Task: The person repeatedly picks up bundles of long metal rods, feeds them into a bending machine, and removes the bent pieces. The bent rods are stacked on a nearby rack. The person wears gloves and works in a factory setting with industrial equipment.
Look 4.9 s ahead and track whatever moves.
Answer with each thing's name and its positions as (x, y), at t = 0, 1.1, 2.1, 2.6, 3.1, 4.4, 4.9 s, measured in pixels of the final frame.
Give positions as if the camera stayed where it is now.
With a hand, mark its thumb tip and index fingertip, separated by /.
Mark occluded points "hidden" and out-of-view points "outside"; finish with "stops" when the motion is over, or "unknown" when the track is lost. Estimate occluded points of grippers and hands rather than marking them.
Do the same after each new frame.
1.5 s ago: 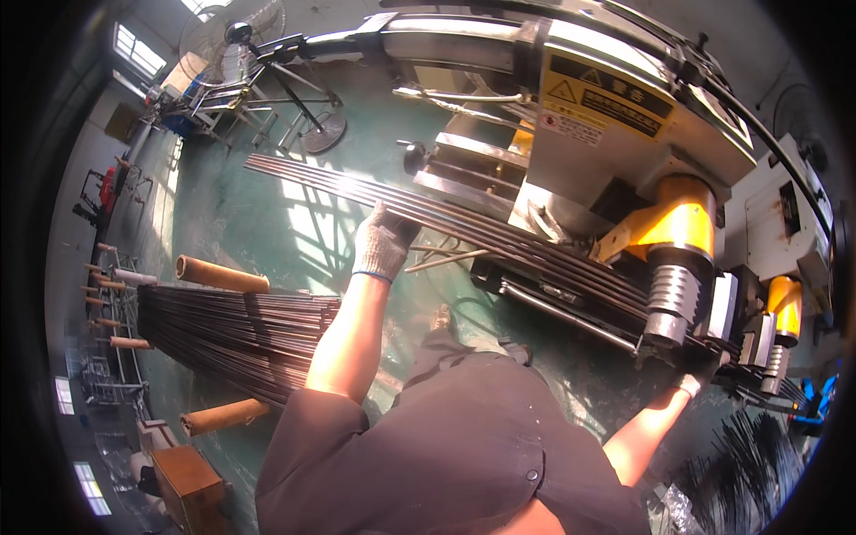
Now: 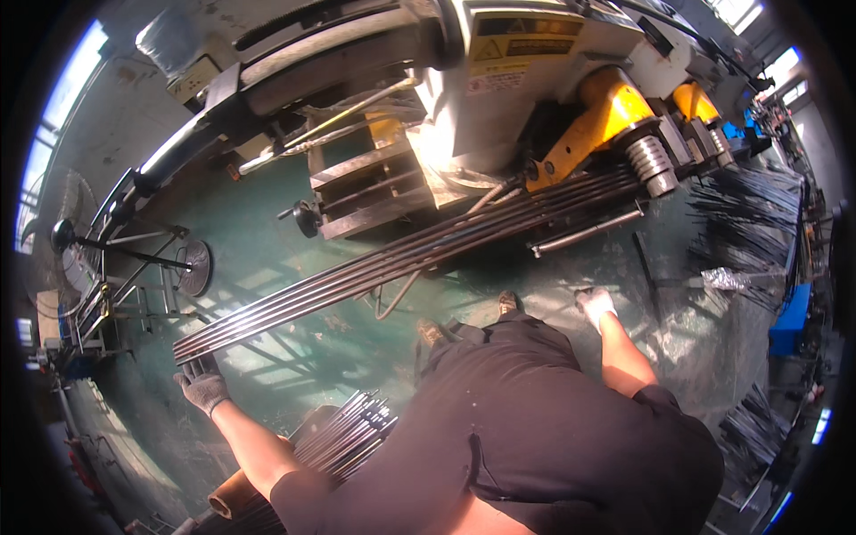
bundle of long dark metal rods: (588, 191) (682, 154) (682, 154) (682, 154) (685, 152) (676, 155) (669, 153)
left hand: (175, 376)/(184, 358) (437, 311)/(439, 304) (477, 306)/(479, 304) (443, 278)/(431, 276) (457, 164)/(429, 164) unknown
right hand: (576, 294)/(578, 302) (618, 278)/(619, 285) (627, 288)/(628, 294) (713, 181)/(715, 179) (710, 130)/(720, 125) (757, 70)/(753, 66) (758, 72)/(755, 68)

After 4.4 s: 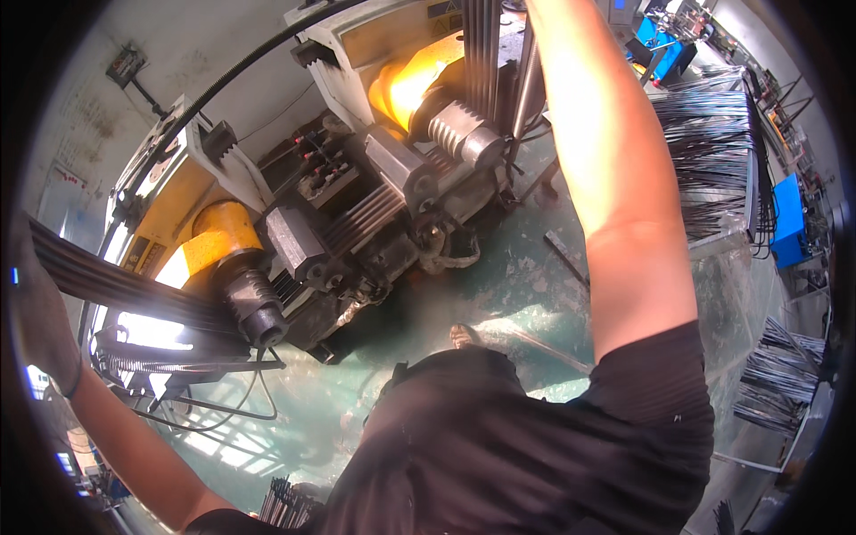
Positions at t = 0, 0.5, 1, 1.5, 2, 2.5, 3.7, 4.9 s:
bundle of long dark metal rods: (364, 218) (360, 219) (362, 217) (341, 232) (342, 257) (365, 232) (649, 282) (743, 229)
right hand: outside outside outside outside outside (396, 242)/(396, 235) (630, 260)/(617, 271) (743, 221)/(745, 226)

